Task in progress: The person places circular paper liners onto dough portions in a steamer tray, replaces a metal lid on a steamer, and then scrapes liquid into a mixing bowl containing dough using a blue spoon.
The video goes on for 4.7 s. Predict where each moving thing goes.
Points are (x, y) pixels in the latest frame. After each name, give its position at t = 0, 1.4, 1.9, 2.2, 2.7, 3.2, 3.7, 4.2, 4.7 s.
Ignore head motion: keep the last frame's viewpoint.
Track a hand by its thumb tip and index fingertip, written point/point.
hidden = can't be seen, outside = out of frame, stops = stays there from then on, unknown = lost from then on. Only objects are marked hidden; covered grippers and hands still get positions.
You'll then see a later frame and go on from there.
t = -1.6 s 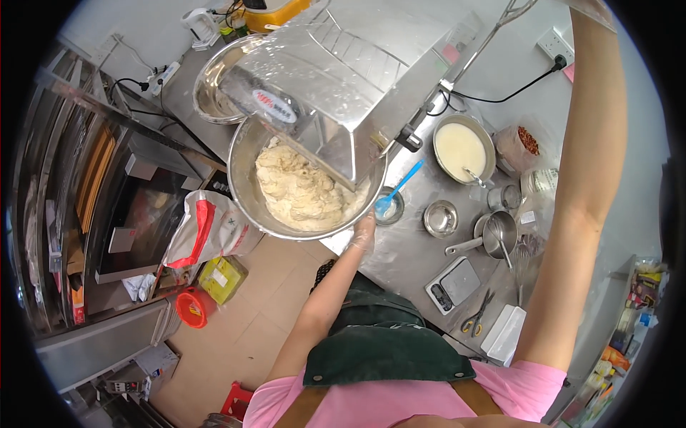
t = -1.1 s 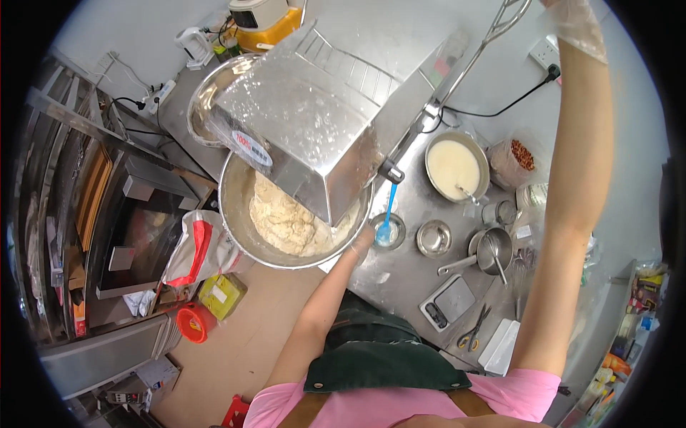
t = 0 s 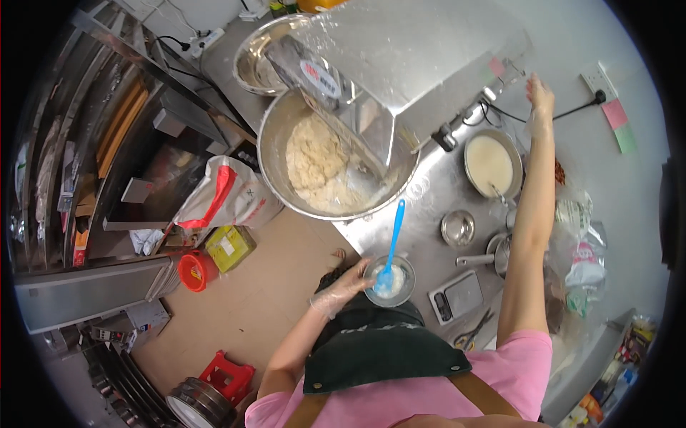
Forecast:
small steel bowl: (389, 280) (296, 151) (310, 137) (312, 134) (315, 131) stops
blue silicone spatula: (392, 248) (317, 164) (337, 157) (333, 159) (327, 165) (329, 154) (315, 157) (310, 161) (323, 158)
left hand: (377, 281)/(374, 260) (286, 143)/(301, 118) (300, 143)/(315, 113) (300, 144)/(322, 114) (302, 144)/(325, 117) (301, 136)/(320, 107) (303, 125)/(313, 103) (304, 133)/(320, 104) (301, 139)/(320, 109)
right hand: (530, 78)/(524, 83) (330, 189)/(331, 175) (338, 172)/(341, 162) (331, 170)/(332, 160) (323, 172)/(326, 163) (328, 166)/(331, 157) (315, 176)/(316, 162) (324, 187)/(307, 173) (320, 174)/(321, 164)

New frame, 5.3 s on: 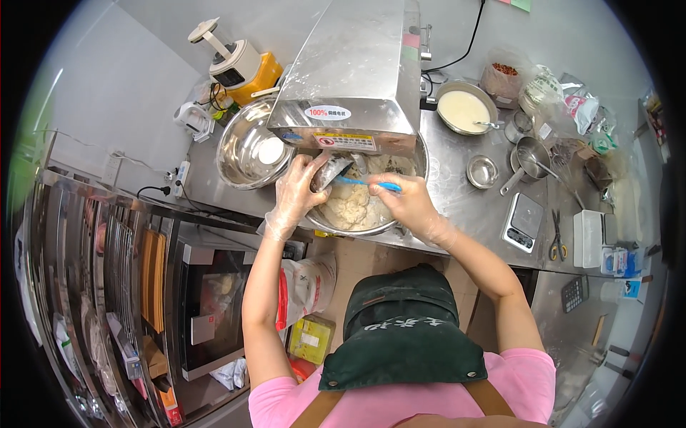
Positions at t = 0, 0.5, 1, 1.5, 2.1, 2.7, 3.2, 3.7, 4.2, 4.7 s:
small steel bowl: (331, 172) (331, 173) (332, 174) (335, 176) (323, 172) (309, 179) (311, 180) (318, 181) (322, 179) (325, 185)
blue silicone spatula: (366, 183) (358, 199) (362, 173) (355, 192) (362, 190) (376, 200) (370, 189) (362, 189) (378, 194) (358, 178)
left hand: (326, 189)/(328, 155) (324, 191)/(325, 157) (326, 191)/(326, 157) (324, 193)/(330, 161) (312, 174)/(303, 153) (293, 180)/(290, 166) (297, 183)/(289, 165) (318, 195)/(296, 162) (317, 194)/(298, 164) (314, 191)/(298, 174)
right hand: (375, 189)/(371, 181) (369, 211)/(361, 202) (369, 175)/(364, 170) (362, 199)/(359, 188) (391, 207)/(382, 193) (418, 216)/(400, 204) (411, 208)/(392, 192) (413, 196)/(387, 184) (425, 194)/(398, 189) (392, 198)/(381, 187)

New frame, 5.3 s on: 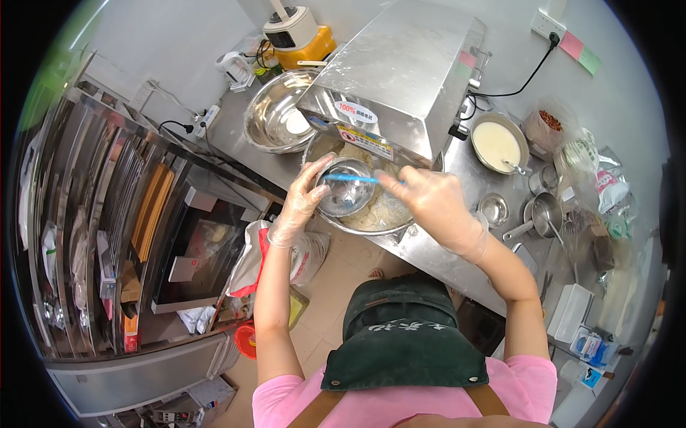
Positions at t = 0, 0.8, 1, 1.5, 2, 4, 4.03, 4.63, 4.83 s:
small steel bowl: (344, 187) (347, 186) (345, 183) (349, 185) (344, 183) (352, 173) stops
blue silicone spatula: (362, 179) (380, 180) (371, 191) (373, 187) (391, 175) (377, 190) (378, 190) (385, 199) (379, 190)
left hand: (331, 187)/(330, 159) (342, 193)/(339, 159) stops
right hand: (408, 197)/(392, 181) (411, 209)/(394, 186) (408, 212)/(395, 191) (413, 205)/(396, 184) (430, 207)/(409, 185) (408, 208)/(391, 190) (409, 210)/(392, 193) (415, 209)/(399, 193) (409, 212)/(394, 192)

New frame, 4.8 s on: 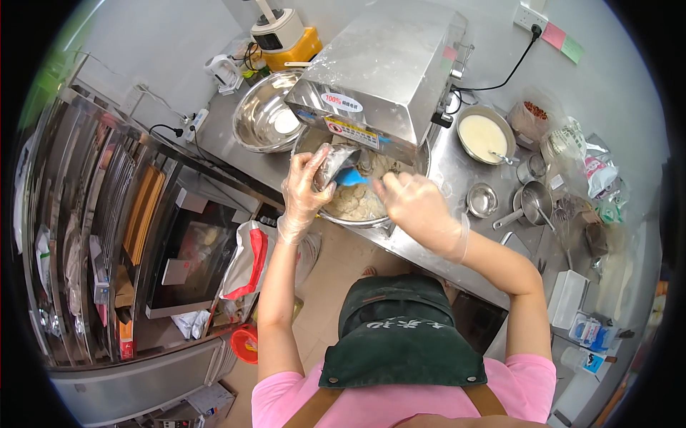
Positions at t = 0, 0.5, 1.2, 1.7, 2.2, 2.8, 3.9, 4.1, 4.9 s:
small steel bowl: (337, 166) (326, 164) (305, 175) (309, 174) (304, 175) (310, 163) (308, 164) (304, 167) (320, 174)
blue silicone spatula: (367, 180) (367, 195) (364, 190) (373, 187) (369, 182) (369, 188) (354, 188) (375, 184) (368, 173)
left hand: (328, 186)/(325, 150) (317, 176)/(300, 146) (287, 172)/(289, 166) (291, 172)/(293, 168) (294, 176)/(286, 157) (308, 179)/(287, 147) (294, 175)/(286, 154) (298, 176)/(280, 154) (322, 189)/(310, 151)
right hand: (397, 200)/(381, 182) (409, 208)/(389, 197) (410, 207)/(387, 197) (415, 215)/(394, 197) (412, 205)/(395, 189) (409, 209)/(395, 193) (393, 208)/(380, 198) (411, 208)/(396, 191) (416, 188)/(397, 175)

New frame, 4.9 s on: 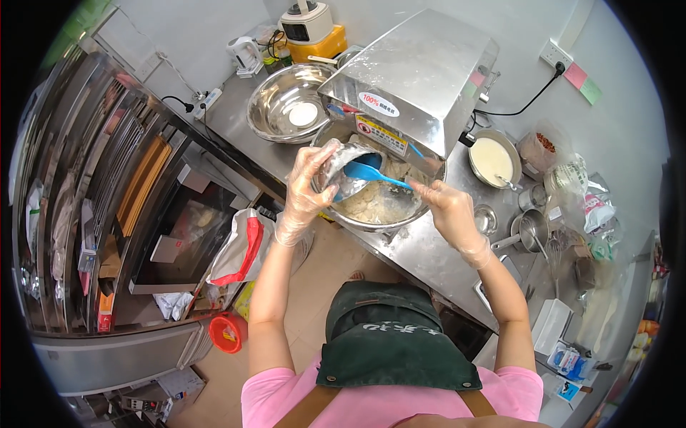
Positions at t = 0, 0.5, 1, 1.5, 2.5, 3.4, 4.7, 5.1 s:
small steel bowl: (348, 171) (341, 165) (344, 171) (444, 251) (462, 190) stops
blue silicone spatula: (383, 179) (397, 199) (398, 192) (480, 240) (479, 176) (458, 196) stops
wire safety guard of the mixer: (491, 82) (491, 82) (491, 82) (491, 82) (491, 82) (433, 69) (372, 186) (367, 176)
left hand: (340, 187)/(334, 147) (333, 180)/(320, 144) (330, 169)/(324, 150) (415, 243)/(409, 228) (436, 209)/(437, 211) (271, 238)/(266, 226) (343, 232)/(341, 214) (347, 233)/(345, 216)
right hand: (430, 201)/(414, 185) (441, 225)/(422, 208) (440, 218)/(421, 201) (501, 265)/(491, 250) (465, 195)/(473, 183) (506, 106)/(504, 93) (456, 149)/(460, 141) (456, 151)/(462, 141)

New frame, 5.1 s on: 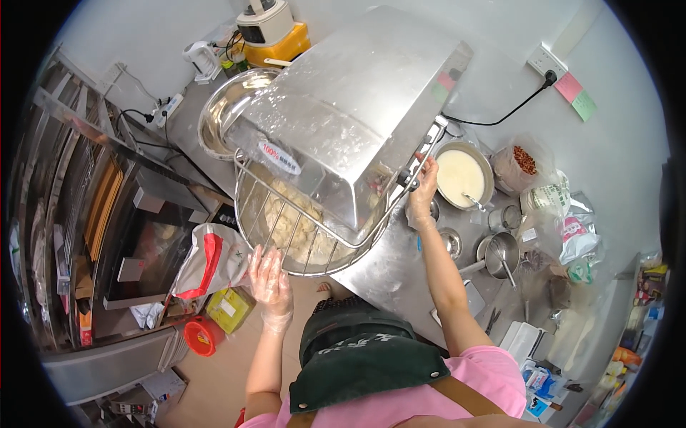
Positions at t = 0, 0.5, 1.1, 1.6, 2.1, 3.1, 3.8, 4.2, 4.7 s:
left hand: (282, 271)/(279, 254) (246, 292)/(240, 283) (278, 329)/(283, 334) (278, 315)/(279, 318) (280, 324)/(282, 329) stops
right hand: (418, 169)/(425, 157) (463, 92)/(477, 70) (320, 73)/(322, 44) (320, 73)/(324, 63) (320, 71)/(324, 66) stops

